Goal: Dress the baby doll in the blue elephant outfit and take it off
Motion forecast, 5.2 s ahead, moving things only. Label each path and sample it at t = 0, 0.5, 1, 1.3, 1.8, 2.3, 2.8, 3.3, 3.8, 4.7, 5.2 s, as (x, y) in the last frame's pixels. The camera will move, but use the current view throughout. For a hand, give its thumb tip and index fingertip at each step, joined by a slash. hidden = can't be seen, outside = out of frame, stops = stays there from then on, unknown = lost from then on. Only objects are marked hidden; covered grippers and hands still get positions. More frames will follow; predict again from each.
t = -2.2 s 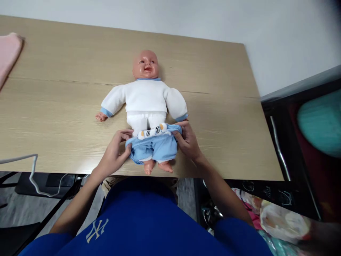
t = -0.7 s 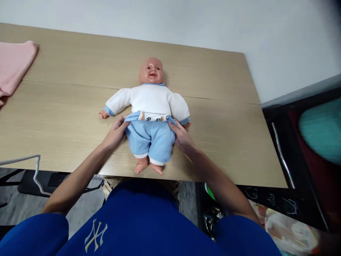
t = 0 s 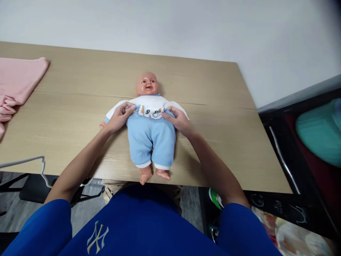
left hand: (136, 107)/(133, 112) (134, 112)/(131, 117) (135, 115)/(132, 118) (133, 111)/(130, 114) (133, 110)/(131, 115) (130, 108)/(129, 111) (130, 113)/(128, 114) (131, 117)/(130, 117) (121, 116)/(121, 114) (127, 99)/(125, 101) unknown
right hand: (161, 114)/(163, 116) (173, 116)/(174, 121) (174, 117)/(173, 120) (176, 114)/(172, 113) (180, 114)/(177, 116) (178, 113)/(176, 116) (125, 97)/(122, 96) (123, 103)/(115, 96) (135, 104)/(130, 101) (140, 100)/(144, 100) (149, 97)/(149, 97)

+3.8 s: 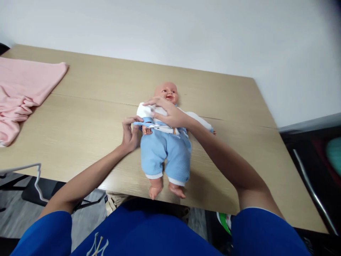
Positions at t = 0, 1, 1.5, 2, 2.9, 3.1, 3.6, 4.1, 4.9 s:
left hand: (136, 126)/(136, 123) (143, 108)/(139, 109) unknown
right hand: (152, 114)/(146, 110) (157, 111)/(159, 110) (166, 108)/(165, 107) (168, 109)/(167, 109) (201, 138)/(207, 127) (205, 126)/(215, 118) (184, 130)/(183, 124) (201, 121)/(193, 124) (194, 109)/(190, 115)

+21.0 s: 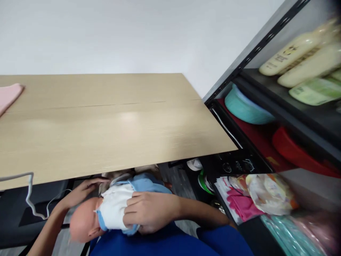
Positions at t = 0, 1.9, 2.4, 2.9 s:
baby doll in white top: (120, 206) (129, 210) (127, 205) (125, 206)
right hand: (133, 228)/(131, 225) (124, 170)/(127, 172) unknown

